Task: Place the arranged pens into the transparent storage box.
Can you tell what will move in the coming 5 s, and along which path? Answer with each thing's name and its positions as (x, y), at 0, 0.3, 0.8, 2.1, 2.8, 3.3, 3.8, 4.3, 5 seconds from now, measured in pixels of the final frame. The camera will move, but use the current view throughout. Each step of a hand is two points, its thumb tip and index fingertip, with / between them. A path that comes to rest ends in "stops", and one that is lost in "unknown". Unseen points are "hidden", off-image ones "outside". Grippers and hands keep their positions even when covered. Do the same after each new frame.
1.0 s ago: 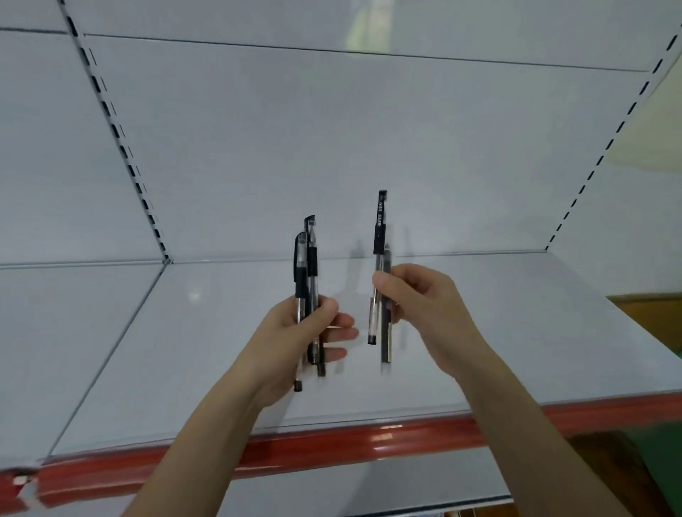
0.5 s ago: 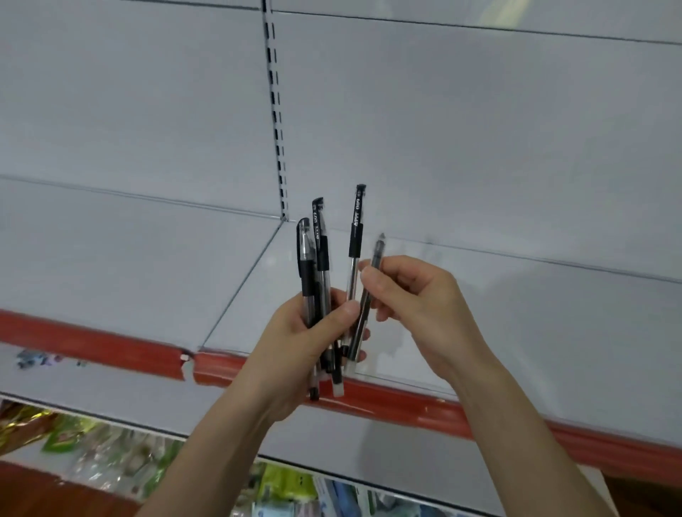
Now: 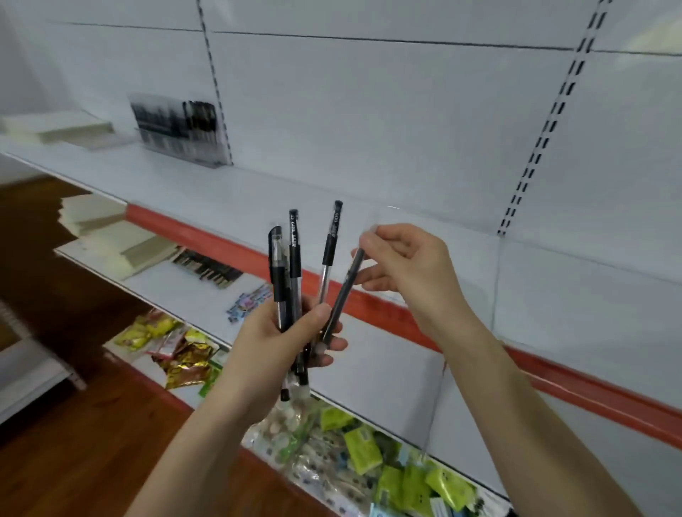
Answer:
gray pen with frosted cap: (348, 282) (193, 234) (131, 170) (159, 107) hidden hidden hidden hidden hidden
black-capped gel pen: (325, 277) (72, 297) (22, 197) (90, 125) (109, 115) (166, 107) (178, 111) (184, 128) hidden
black-capped gel pen: (297, 290) (37, 308) outside (80, 127) (99, 117) (117, 121) (123, 123) (119, 121) (174, 109)
black-capped gel pen: (280, 307) (19, 325) outside (74, 132) (92, 124) (111, 128) stops
left hand: (326, 305)/(327, 311) (79, 309)/(86, 314) (26, 204)/(30, 209) (90, 131)/(89, 132) (104, 124)/(105, 125) (113, 121)/(127, 135) (118, 129)/(123, 130) (113, 127)/(119, 126) (117, 122)/(124, 124)
right hand: (362, 232)/(364, 232) (194, 197)/(206, 174) (130, 148)/(142, 131) (156, 92)/(163, 80) (146, 100)/(159, 98) (169, 91)/(169, 89) (178, 93)/(183, 90) (186, 115)/(187, 117) (177, 91)/(178, 84)

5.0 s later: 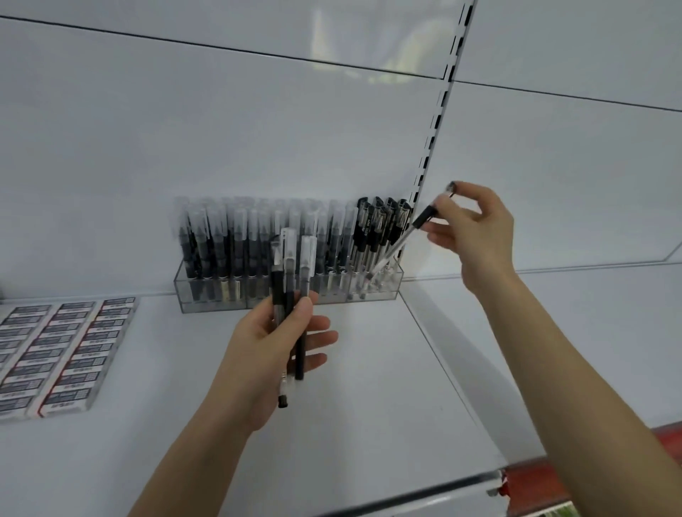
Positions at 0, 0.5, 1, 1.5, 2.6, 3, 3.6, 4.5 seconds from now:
black-capped gel pen: (411, 229) (388, 240) hidden hidden hidden hidden hidden hidden
black-capped gel pen: (279, 318) (274, 322) (292, 324) (251, 326) (261, 323) (273, 323) (272, 317) (435, 241)
gray pen with frosted cap: (304, 304) (306, 305) (332, 305) (371, 240) hidden hidden hidden hidden
gray pen with frosted cap: (290, 293) (286, 299) (306, 297) (264, 295) (301, 293) (336, 272) (344, 246) hidden
left hand: (310, 299)/(323, 295) (309, 315)/(315, 302) (324, 312)/(334, 306) (275, 307)/(292, 311) (291, 314)/(302, 301) (299, 314)/(311, 305) (279, 312)/(294, 301) (337, 368)/(321, 328)
right hand: (437, 198)/(449, 185) (398, 207)/(399, 194) (390, 226)/(386, 228) (402, 195)/(407, 190) (330, 239)/(327, 232) (362, 224)/(365, 212) (345, 222)/(344, 210) (469, 209)/(471, 209)

